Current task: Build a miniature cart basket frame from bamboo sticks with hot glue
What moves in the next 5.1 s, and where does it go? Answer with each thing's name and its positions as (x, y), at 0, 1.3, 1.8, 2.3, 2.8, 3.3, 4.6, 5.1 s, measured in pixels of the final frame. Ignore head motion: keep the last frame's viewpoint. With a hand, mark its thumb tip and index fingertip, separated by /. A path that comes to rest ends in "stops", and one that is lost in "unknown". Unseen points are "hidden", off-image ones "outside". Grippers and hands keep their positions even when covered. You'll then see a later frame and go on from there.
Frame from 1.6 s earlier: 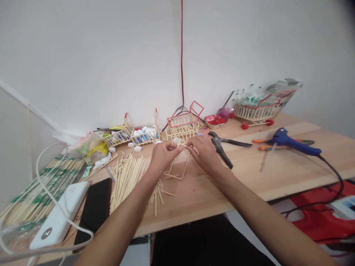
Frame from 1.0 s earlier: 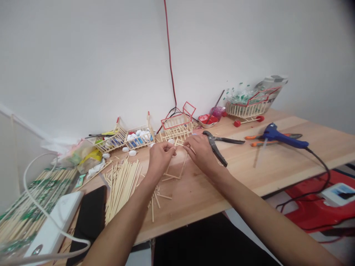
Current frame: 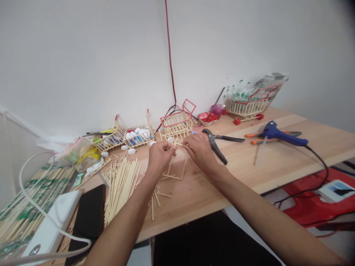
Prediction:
right hand: (183, 144)/(185, 147) (182, 146)/(184, 148) (182, 146)/(183, 149) (181, 147)/(181, 145) (192, 136)/(188, 138) (184, 144)/(184, 151) stops

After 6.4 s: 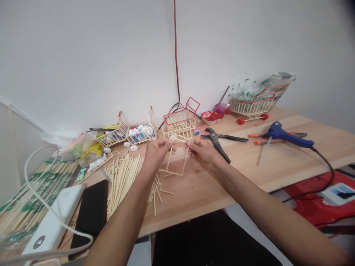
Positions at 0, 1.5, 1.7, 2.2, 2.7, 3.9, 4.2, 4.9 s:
rectangular bamboo stick frame: (177, 157) (193, 130) (200, 128) (202, 126) (197, 129) (212, 121) (226, 117) (202, 128)
left hand: (175, 141)/(175, 148) (183, 151)/(181, 151) (170, 140)/(168, 142) (135, 122)/(136, 136) (169, 144)/(166, 141) (153, 133)/(149, 138) (132, 130)/(129, 130) (145, 141)/(146, 137)
right hand: (187, 142)/(189, 148) (205, 127)/(208, 131) (209, 125)/(212, 130) (213, 124)/(214, 128) (208, 125)/(211, 129) (222, 120)/(224, 125) (232, 117)/(235, 123) (210, 125)/(212, 127)

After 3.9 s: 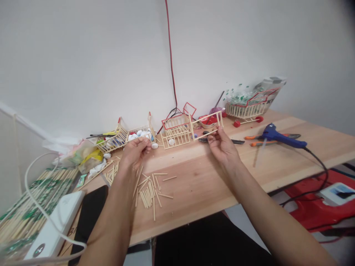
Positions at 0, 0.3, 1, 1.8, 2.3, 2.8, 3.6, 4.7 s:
rectangular bamboo stick frame: (208, 125) (221, 121) (198, 132) (188, 137) (177, 159) (175, 163) (175, 162) (173, 161)
left hand: (152, 138)/(148, 143) (132, 135)/(128, 136) (144, 146)/(145, 142) (161, 137)/(164, 136) (170, 147)/(170, 150) (172, 149)/(172, 157) (172, 149)/(173, 155) (170, 147)/(170, 154)
right hand: (217, 124)/(220, 128) (227, 121)/(229, 126) (206, 129)/(208, 131) (200, 134)/(202, 137) (186, 145)/(190, 150) (183, 148)/(187, 153) (184, 148)/(187, 152) (204, 132)/(203, 139)

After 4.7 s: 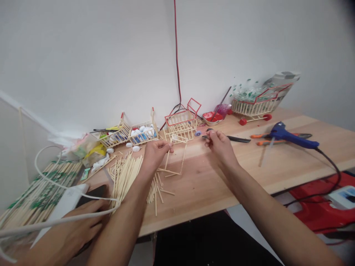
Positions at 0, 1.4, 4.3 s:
blue hot glue gun: (287, 135) (287, 135) (313, 129)
right hand: (209, 129)/(207, 136) (239, 123)/(237, 137) (293, 131)/(283, 139)

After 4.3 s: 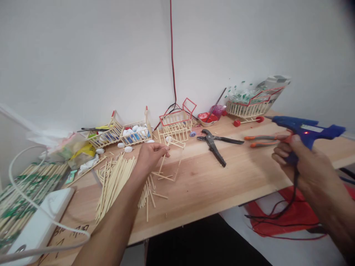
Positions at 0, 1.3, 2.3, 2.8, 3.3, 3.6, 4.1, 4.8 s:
rectangular bamboo stick frame: (170, 161) (170, 164) (170, 164) (170, 164) (170, 165) (170, 165) (171, 160) (185, 157)
blue hot glue gun: (305, 133) (213, 159) (213, 158) (212, 161) (213, 158) (211, 161) (222, 152) (231, 148)
left hand: (169, 148)/(169, 155) (168, 150)/(168, 159) (169, 150)/(169, 159) (168, 150)/(169, 159) (168, 151)/(169, 159) (168, 150)/(168, 158) (170, 149)/(170, 157) (185, 166)/(186, 167)
right hand: (285, 134)/(275, 142) (208, 166)/(211, 170) (208, 165)/(209, 168) (206, 167)/(209, 170) (207, 166)/(209, 167) (206, 167)/(208, 169) (215, 160)/(219, 170) (226, 158)/(231, 170)

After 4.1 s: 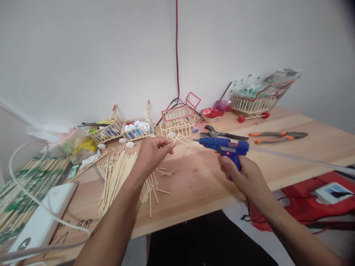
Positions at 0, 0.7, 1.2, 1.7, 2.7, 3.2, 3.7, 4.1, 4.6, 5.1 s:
rectangular bamboo stick frame: (175, 156) (189, 153) (190, 155) (189, 155) (189, 154) (189, 154) (189, 154) (187, 153) (173, 155) (175, 158)
blue hot glue gun: (228, 149) (237, 144) (232, 148) (231, 147) (230, 147) (232, 147) (230, 147) (234, 145) (230, 145) (224, 148)
left hand: (174, 145)/(173, 153) (189, 163)/(190, 163) (190, 164)/(192, 164) (189, 164)/(191, 164) (189, 163)/(191, 163) (189, 164)/(190, 163) (188, 163)/(190, 163) (188, 160)/(188, 161) (174, 147)/(173, 149) (174, 146)/(174, 148)
right hand: (221, 157)/(223, 167) (233, 154)/(237, 166) (228, 157)/(235, 170) (227, 156)/(237, 169) (227, 156)/(236, 169) (227, 156)/(237, 170) (226, 156)/(234, 168) (227, 155)/(235, 167) (226, 154)/(229, 168) (220, 156)/(221, 166)

